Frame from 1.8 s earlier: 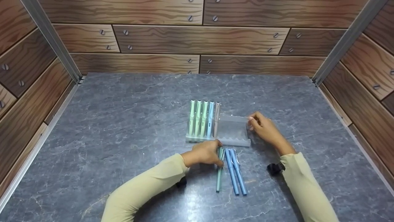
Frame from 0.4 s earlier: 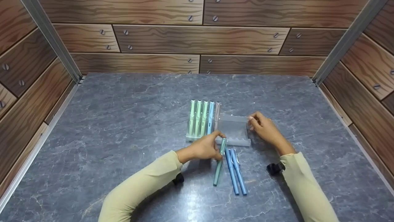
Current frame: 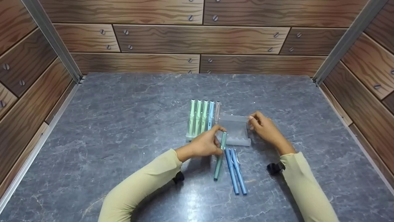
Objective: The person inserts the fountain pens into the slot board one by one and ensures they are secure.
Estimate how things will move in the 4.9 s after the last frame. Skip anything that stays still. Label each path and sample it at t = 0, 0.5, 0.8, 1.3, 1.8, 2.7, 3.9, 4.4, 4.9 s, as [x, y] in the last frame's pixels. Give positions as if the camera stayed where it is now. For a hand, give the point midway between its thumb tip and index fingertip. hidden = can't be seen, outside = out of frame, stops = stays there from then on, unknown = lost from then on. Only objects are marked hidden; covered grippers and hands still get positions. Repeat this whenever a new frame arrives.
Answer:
dark green fountain pen: [220, 156] [221, 144] [220, 138] [219, 130] [219, 123] [220, 119] [223, 119] stops
left hand: [229, 145] [228, 133] [226, 127] [225, 120] [222, 114] [225, 112] [227, 114] [229, 116] [229, 118]

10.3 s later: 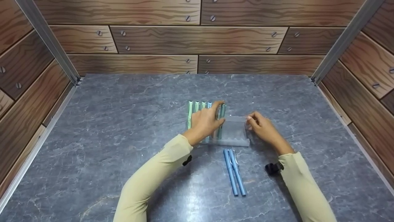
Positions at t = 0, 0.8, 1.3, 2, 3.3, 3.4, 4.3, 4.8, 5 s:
left hand: [229, 113] [237, 132] [237, 143] [234, 153] [236, 160] stops

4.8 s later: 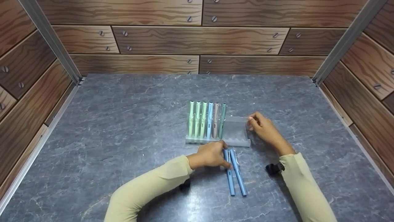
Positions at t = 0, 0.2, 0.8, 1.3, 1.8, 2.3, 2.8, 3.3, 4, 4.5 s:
blue fountain pen: [230, 173] [230, 173] [228, 168] [232, 160] [233, 147] [234, 138] [234, 129] [233, 120] [231, 121] [230, 122]
left hand: [234, 160] [234, 159] [234, 156] [240, 147] [241, 136] [242, 128] [242, 120] [240, 114] [238, 114] [237, 117]

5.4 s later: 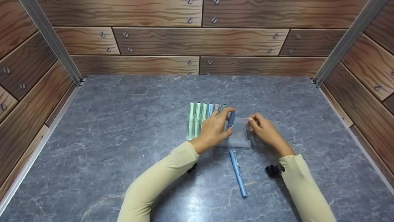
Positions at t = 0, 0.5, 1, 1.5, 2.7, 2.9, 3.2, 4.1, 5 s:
left hand: [237, 122] [237, 120] [236, 117] [236, 119] [246, 150] [247, 153] [246, 158] [241, 163] [240, 164]

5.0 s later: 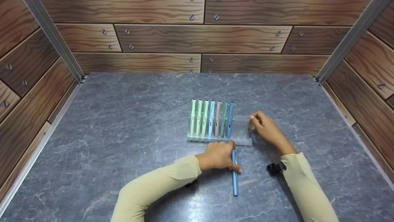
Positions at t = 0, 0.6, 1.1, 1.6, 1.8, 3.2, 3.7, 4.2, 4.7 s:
blue fountain pen: [235, 173] [231, 171] [233, 166] [236, 155] [236, 152] [239, 130] [237, 123] stops
left hand: [241, 162] [241, 160] [242, 155] [245, 143] [245, 139] [247, 119] [244, 116] [245, 117] [245, 120]

